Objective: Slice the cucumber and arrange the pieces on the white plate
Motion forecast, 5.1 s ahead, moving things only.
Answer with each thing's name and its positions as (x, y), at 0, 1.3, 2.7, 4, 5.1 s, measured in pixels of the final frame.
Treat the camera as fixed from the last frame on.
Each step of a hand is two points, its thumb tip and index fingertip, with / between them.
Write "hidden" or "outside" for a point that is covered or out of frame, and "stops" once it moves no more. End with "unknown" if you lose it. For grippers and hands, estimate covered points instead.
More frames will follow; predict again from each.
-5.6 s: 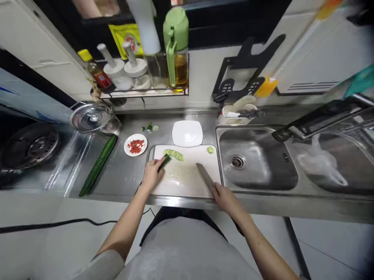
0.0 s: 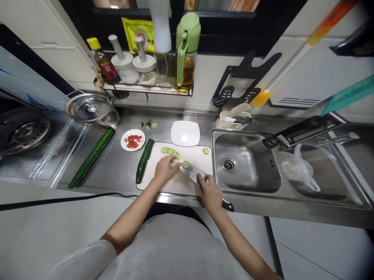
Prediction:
kitchen knife with black handle: (200, 178) (201, 180) (183, 181) (191, 190) (196, 183)
round cucumber slice: (186, 165) (174, 170) (173, 169) (175, 170) hidden
left hand: (178, 162)/(174, 158) (174, 170)/(174, 167) (173, 169)/(171, 167) (172, 170)/(173, 168) (171, 161)/(170, 158)
right hand: (201, 184)/(199, 175) (204, 187)/(202, 186) (192, 190)/(187, 184) (198, 199)/(195, 193) (201, 190)/(201, 188)

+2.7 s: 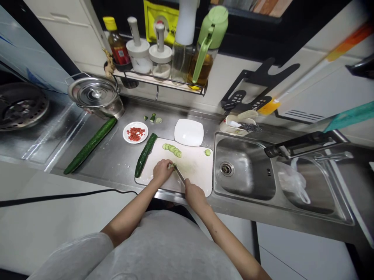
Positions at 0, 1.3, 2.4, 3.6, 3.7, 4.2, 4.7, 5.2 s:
kitchen knife with black handle: (182, 179) (190, 189) (195, 183) (184, 181) (182, 179) stops
round cucumber slice: hidden hidden (173, 155) (172, 167) stops
left hand: (173, 167)/(172, 164) (172, 167)/(173, 165) (173, 158)/(172, 155) (168, 163)/(170, 161) stops
right hand: (191, 189)/(186, 183) (196, 198)/(193, 193) (200, 190)/(199, 188) (190, 191)/(188, 187) (188, 189)/(186, 185) (186, 188)/(183, 184) (186, 189)/(182, 184) (188, 191)/(183, 185)

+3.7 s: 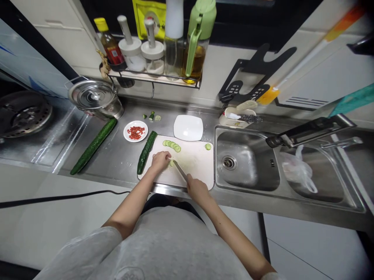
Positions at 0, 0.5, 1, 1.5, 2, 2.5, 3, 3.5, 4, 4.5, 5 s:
kitchen knife with black handle: (183, 173) (181, 174) (180, 173) (181, 175) (185, 179) (198, 175) (197, 174) (195, 174) (197, 173) (197, 173) (194, 173)
round cucumber slice: (172, 163) (172, 163) (173, 163) (173, 162) (175, 163) (173, 162) (173, 163) (159, 164) (159, 164) (159, 164) hidden
round cucumber slice: hidden hidden hidden hidden hidden hidden hidden (178, 149) (178, 149) (179, 149) (175, 162)
left hand: (168, 159)/(170, 157) (168, 160)/(170, 157) (168, 159)/(171, 158) (167, 158)/(172, 158) (171, 161)/(172, 158) (171, 161)/(170, 159) (170, 162)/(170, 163) (154, 162)/(156, 161) (171, 153)/(172, 149) (176, 150)/(178, 148) (170, 160)/(173, 158)
right hand: (190, 183)/(188, 180) (188, 182)/(185, 179) (188, 183)/(184, 179) (189, 185)/(185, 180) (193, 190)/(189, 184) (200, 182)/(200, 180) (199, 181)/(198, 178) (197, 180)/(197, 178) (200, 179)/(199, 176) (200, 179)/(199, 176) (198, 181)/(197, 178)

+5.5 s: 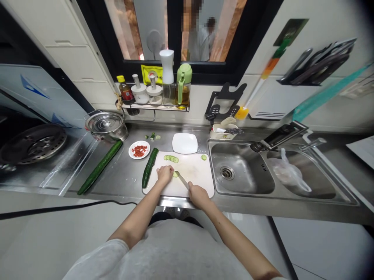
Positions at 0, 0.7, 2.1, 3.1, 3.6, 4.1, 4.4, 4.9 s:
kitchen knife with black handle: (185, 184) (183, 182) (193, 194) (196, 189) (197, 187) (191, 184) (187, 183) (185, 185)
round cucumber slice: (175, 174) (176, 174) (163, 176) hidden hidden hidden hidden hidden
round cucumber slice: (176, 160) (176, 160) (176, 160) (176, 159) (177, 160) (175, 173) stops
left hand: (171, 171)/(173, 171) (171, 172)/(174, 172) (158, 174)/(161, 173) (175, 159)/(176, 157) (175, 159)/(177, 159) (173, 171)/(174, 170) (171, 172)/(173, 170) (169, 171)/(170, 169)
right hand: (192, 190)/(189, 187) (191, 192)/(186, 187) (199, 199)/(196, 198) unknown

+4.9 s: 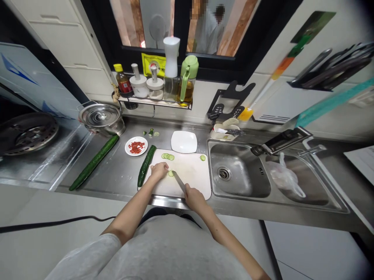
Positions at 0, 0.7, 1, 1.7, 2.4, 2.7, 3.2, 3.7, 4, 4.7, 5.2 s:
kitchen knife with black handle: (182, 186) (180, 183) (180, 184) (179, 183) (180, 184) (184, 191) (193, 187) (192, 187) (191, 187) (195, 187) (196, 187)
round cucumber slice: (171, 173) (171, 173) (171, 173) (171, 173) (171, 173) (171, 173) (173, 174) (159, 176) (158, 175) hidden hidden
left hand: (167, 170)/(168, 168) (168, 170)/(167, 168) (168, 171)/(167, 168) (168, 171)/(167, 168) (168, 171)/(167, 168) (167, 169)/(168, 169) (170, 173)/(171, 172) (154, 175)/(156, 173) (153, 174)/(155, 174) (170, 157)/(171, 155) (168, 158)/(171, 157)
right hand: (188, 192)/(186, 191) (186, 191)/(183, 188) (187, 191)/(183, 188) (187, 191)/(183, 187) (187, 194)/(183, 188) (191, 200)/(187, 195) (197, 193)/(196, 192) (196, 193)/(195, 192) (196, 193)/(195, 192) (200, 194)/(199, 192) (200, 194)/(199, 193)

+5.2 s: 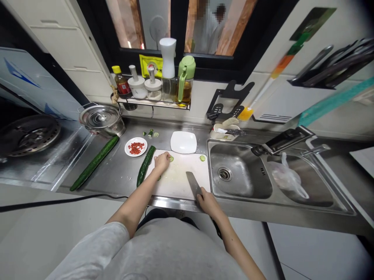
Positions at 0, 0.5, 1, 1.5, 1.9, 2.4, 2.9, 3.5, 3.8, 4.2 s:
kitchen knife with black handle: (195, 187) (185, 187) (180, 187) (178, 187) (177, 187) (181, 192) (190, 195) (189, 192) (190, 192) (191, 187)
round cucumber slice: (171, 159) (171, 177) (170, 176) (170, 176) (170, 176) (170, 176) (171, 177) (157, 177) stops
left hand: (167, 158)/(170, 158) (167, 175)/(169, 172) (165, 174)/(167, 171) (166, 174)/(167, 171) (166, 174)/(167, 171) (165, 174)/(167, 172) (167, 175)/(169, 175) (156, 177)/(156, 175) (154, 175)/(155, 174) (155, 172)/(157, 170)
right hand: (199, 195)/(198, 193) (190, 194)/(190, 193) (185, 194)/(184, 192) (185, 195)/(182, 192) (184, 196)/(180, 192) (187, 203)/(184, 197) (196, 203)/(195, 201) (195, 200)/(195, 198) (196, 199)/(195, 196) (196, 195)/(196, 190)

